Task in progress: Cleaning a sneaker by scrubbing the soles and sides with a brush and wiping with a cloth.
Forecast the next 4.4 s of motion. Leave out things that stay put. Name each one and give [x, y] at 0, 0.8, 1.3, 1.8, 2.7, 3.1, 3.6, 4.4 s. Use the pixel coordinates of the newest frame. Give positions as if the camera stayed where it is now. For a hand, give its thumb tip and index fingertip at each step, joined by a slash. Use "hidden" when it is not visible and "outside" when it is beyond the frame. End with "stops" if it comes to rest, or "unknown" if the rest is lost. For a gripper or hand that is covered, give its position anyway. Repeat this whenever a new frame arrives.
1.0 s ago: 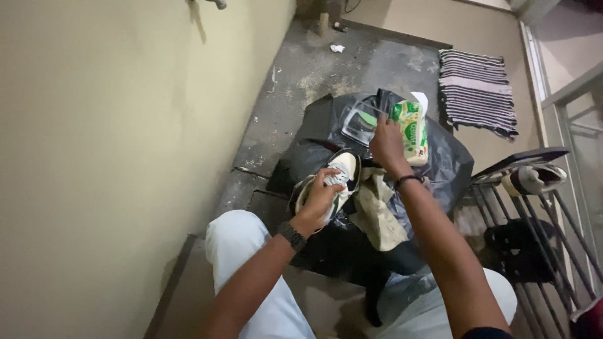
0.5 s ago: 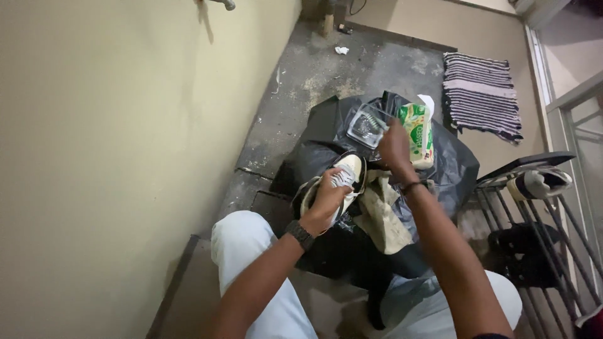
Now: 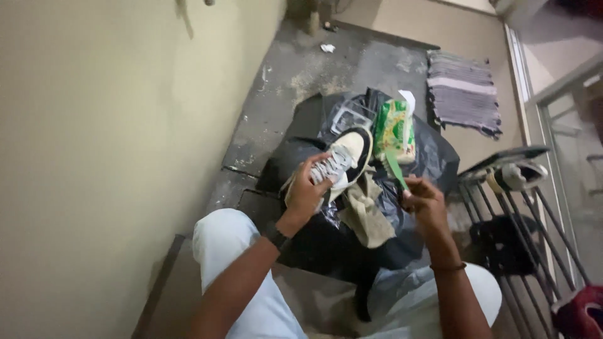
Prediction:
cream, black and grey sneaker: [337, 168] [351, 151] [355, 156] [351, 158] [346, 157] [347, 158] [356, 174] [359, 174]
green scrub brush: [396, 169] [414, 185] [393, 187] [388, 188] [373, 199] [366, 214] [401, 182] [393, 191]
left hand: [334, 181]/[328, 156] [317, 191]/[318, 142] [339, 184]/[325, 139] [332, 185]/[321, 144] [322, 183]/[314, 147] [323, 184]/[317, 146] [332, 191]/[330, 153] [338, 191]/[338, 148]
right hand: [404, 194]/[402, 180] [418, 198]/[427, 192] [398, 197]/[403, 195] [394, 195]/[397, 194] [382, 201]/[384, 198] [373, 213]/[379, 211] [406, 190]/[412, 188] [405, 189]/[408, 186]

